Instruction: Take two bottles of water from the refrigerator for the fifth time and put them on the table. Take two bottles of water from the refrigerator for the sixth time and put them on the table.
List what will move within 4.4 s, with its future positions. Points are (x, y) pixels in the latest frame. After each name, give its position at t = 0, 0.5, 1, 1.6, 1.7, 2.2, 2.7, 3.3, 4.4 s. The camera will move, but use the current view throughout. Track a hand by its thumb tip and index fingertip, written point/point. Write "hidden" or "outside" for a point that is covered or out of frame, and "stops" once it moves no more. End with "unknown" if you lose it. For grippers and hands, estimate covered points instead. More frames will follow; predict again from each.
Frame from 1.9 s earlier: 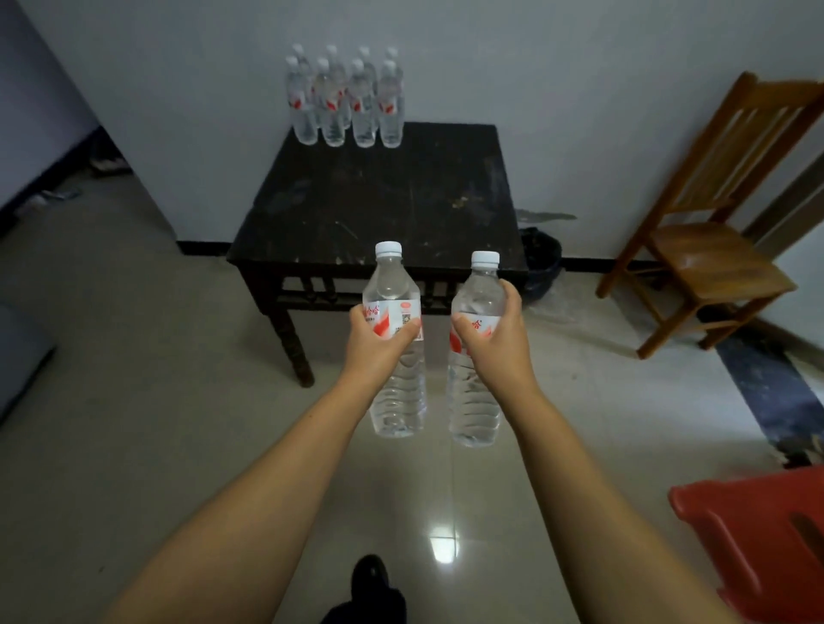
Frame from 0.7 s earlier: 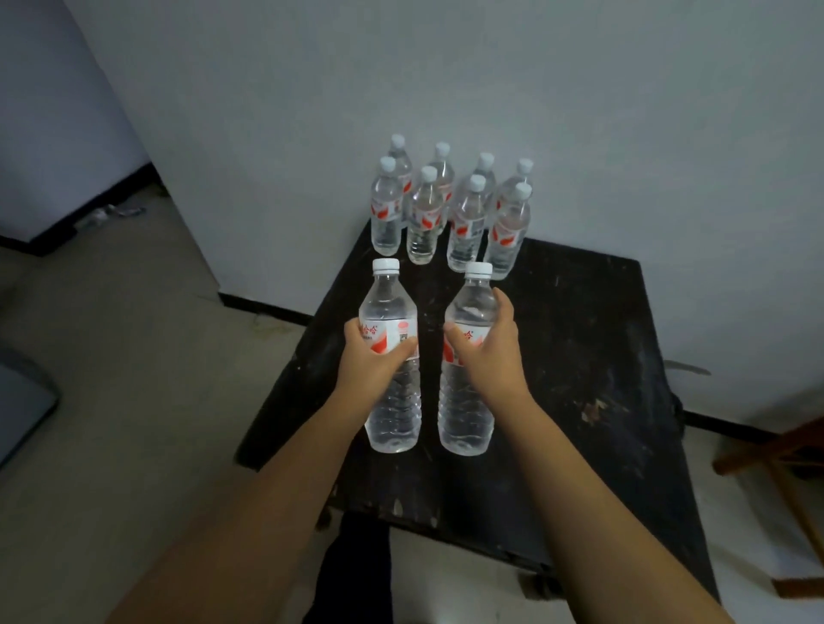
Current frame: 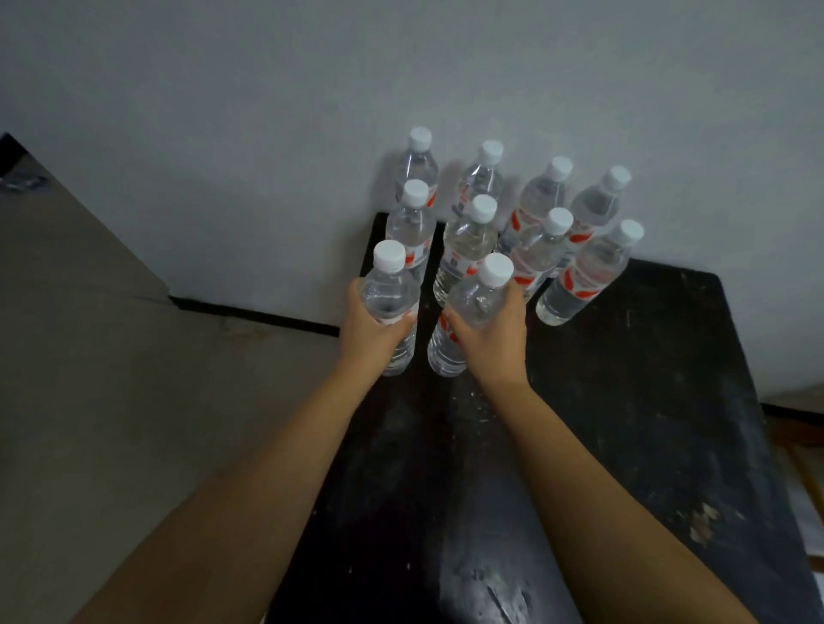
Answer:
red-label water bottle: (469, 316) (457, 323) stops
left hand: (419, 312)/(380, 281) (417, 317)/(382, 283) (415, 336)/(376, 298) (502, 437)/(490, 408) (551, 482)/(543, 471) outside outside unknown
right hand: (445, 307)/(493, 272) (432, 325)/(482, 290) (442, 346)/(491, 297) (556, 472)/(564, 453) (609, 519)/(610, 503) outside unknown

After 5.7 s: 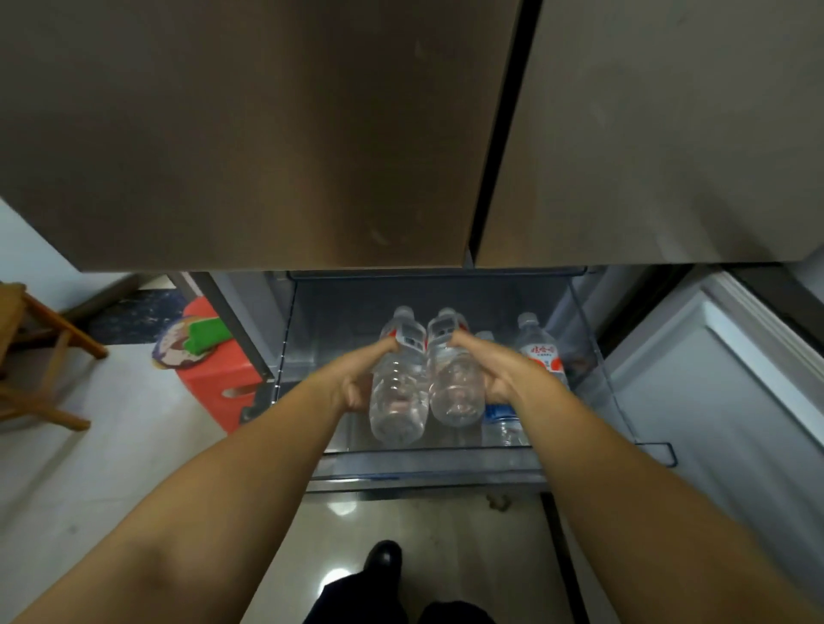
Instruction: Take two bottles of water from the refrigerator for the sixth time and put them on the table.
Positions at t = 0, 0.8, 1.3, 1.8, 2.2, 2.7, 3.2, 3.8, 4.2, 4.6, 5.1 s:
red-label water bottle: (400, 377) (326, 443) outside hidden hidden hidden hidden hidden hidden hidden hidden
red-label water bottle: (453, 369) (409, 409) outside outside outside hidden hidden hidden hidden hidden hidden
left hand: (414, 349)/(420, 367) (338, 386)/(358, 402) outside unknown
right hand: (436, 345)/(432, 355) (396, 383)/(372, 390) outside outside outside unknown

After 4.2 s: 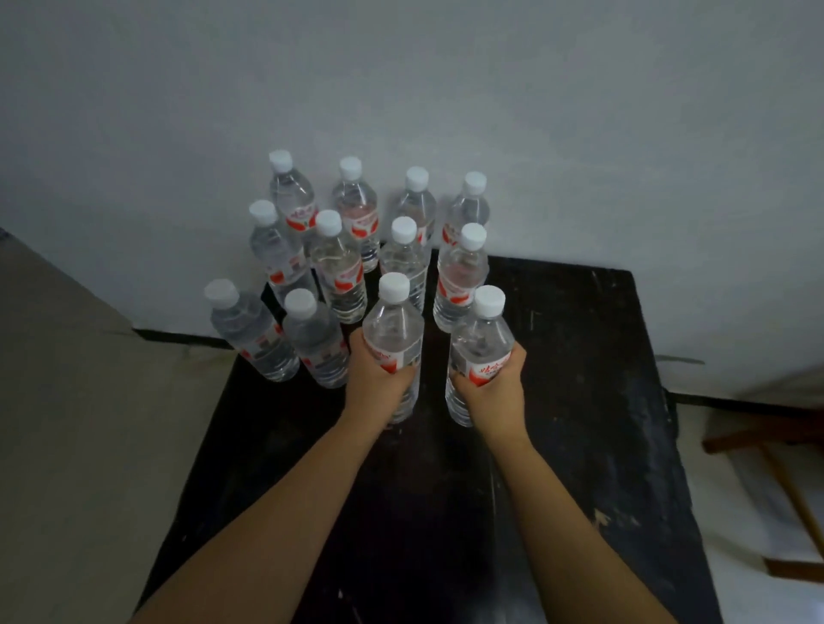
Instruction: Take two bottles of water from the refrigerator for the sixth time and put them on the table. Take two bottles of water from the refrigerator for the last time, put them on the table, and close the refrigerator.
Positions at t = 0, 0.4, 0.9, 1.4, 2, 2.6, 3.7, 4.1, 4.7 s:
red-label water bottle: (478, 356) (461, 344) (462, 349) (457, 348) (457, 348) (457, 348) hidden hidden hidden
left hand: (418, 364)/(381, 322) (417, 346)/(381, 311) (417, 364)/(381, 323) (413, 400)/(379, 361) (427, 533)/(428, 530) outside unknown
right hand: (451, 373)/(495, 330) (433, 354)/(477, 323) (432, 369)/(480, 334) (453, 411)/(483, 378) (483, 572)/(482, 562) outside unknown

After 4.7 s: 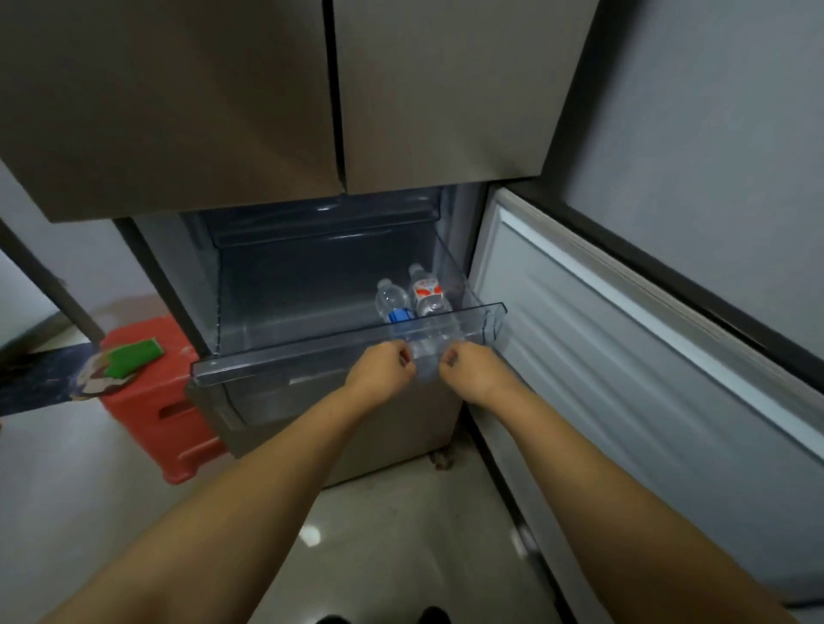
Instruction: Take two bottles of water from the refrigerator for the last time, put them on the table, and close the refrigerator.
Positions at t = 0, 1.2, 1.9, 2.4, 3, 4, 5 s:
blue-label water bottle: (400, 316) (379, 322) (365, 301) (392, 289) (355, 363) outside hidden
red-label water bottle: (433, 306) (420, 311) (421, 291) (453, 275) (420, 326) outside hidden
left hand: (408, 363)/(410, 367) (391, 320)/(346, 298) (374, 287)/(374, 291) (396, 259)/(402, 275) (368, 324)/(367, 339) outside unknown
right hand: (443, 363)/(443, 372) (404, 317)/(435, 292) (401, 270)/(408, 288) (440, 246)/(435, 266) (404, 306)/(395, 313) outside unknown

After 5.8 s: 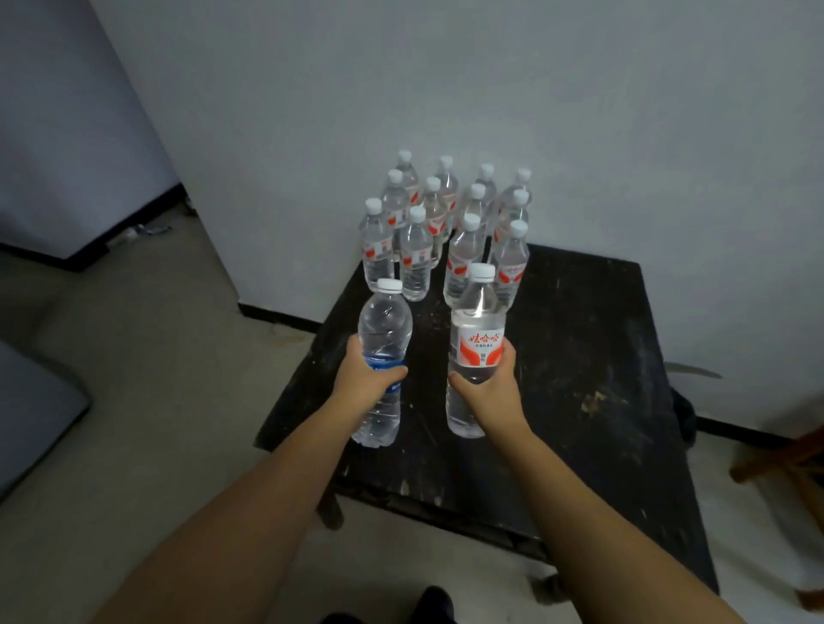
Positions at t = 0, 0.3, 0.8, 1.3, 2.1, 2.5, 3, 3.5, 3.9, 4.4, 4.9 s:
blue-label water bottle: (382, 364) (366, 322) (357, 270) (355, 276) (355, 280) (355, 280) hidden hidden hidden hidden hidden
red-label water bottle: (475, 351) (447, 328) (412, 307) (414, 317) (405, 308) (405, 308) (405, 308) hidden hidden hidden hidden
left hand: (406, 372)/(378, 340) (390, 335)/(362, 312) (370, 290)/(362, 277) (368, 300)/(355, 278) (372, 331)/(369, 336) (451, 341)/(449, 345) outside outside unknown
right hand: (448, 376)/(487, 334) (424, 340)/(456, 307) (383, 304)/(409, 277) (379, 309)/(411, 291) (411, 328)/(427, 314) (473, 352)/(486, 354) outside unknown

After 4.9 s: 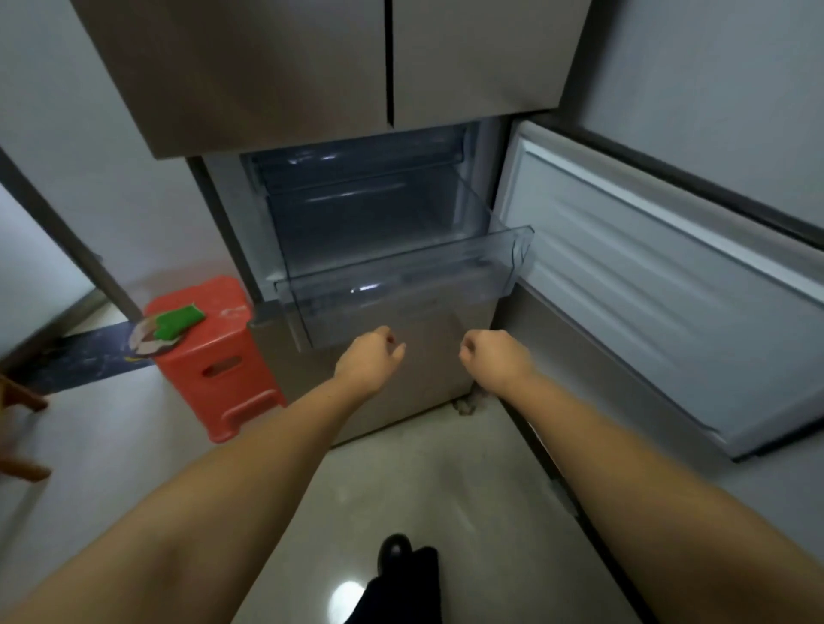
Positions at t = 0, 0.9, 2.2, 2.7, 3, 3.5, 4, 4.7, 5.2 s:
clear plastic fridge drawer: (393, 257) (392, 236) (369, 213) (368, 214) (368, 214) (368, 214) (368, 214) hidden hidden
fridge compartment door: (663, 283) (663, 283) (663, 283) (663, 283) (666, 270) (604, 320) (448, 294) (375, 229) (378, 217)
left hand: (402, 343)/(391, 344) (370, 239)/(388, 240) (414, 215)/(421, 212) (636, 162)/(655, 149) (734, 219)/(736, 194) (670, 246)/(663, 225) (435, 283)/(421, 240) (256, 238)/(249, 175) (256, 240)/(248, 179)
right hand: (466, 343)/(466, 352) (433, 246)/(427, 251) (468, 216)/(457, 213) (730, 153)/(711, 149) (813, 232)/(805, 243) (682, 262)/(677, 282) (430, 291)/(427, 269) (330, 233)/(326, 183) (326, 223)/(322, 180)

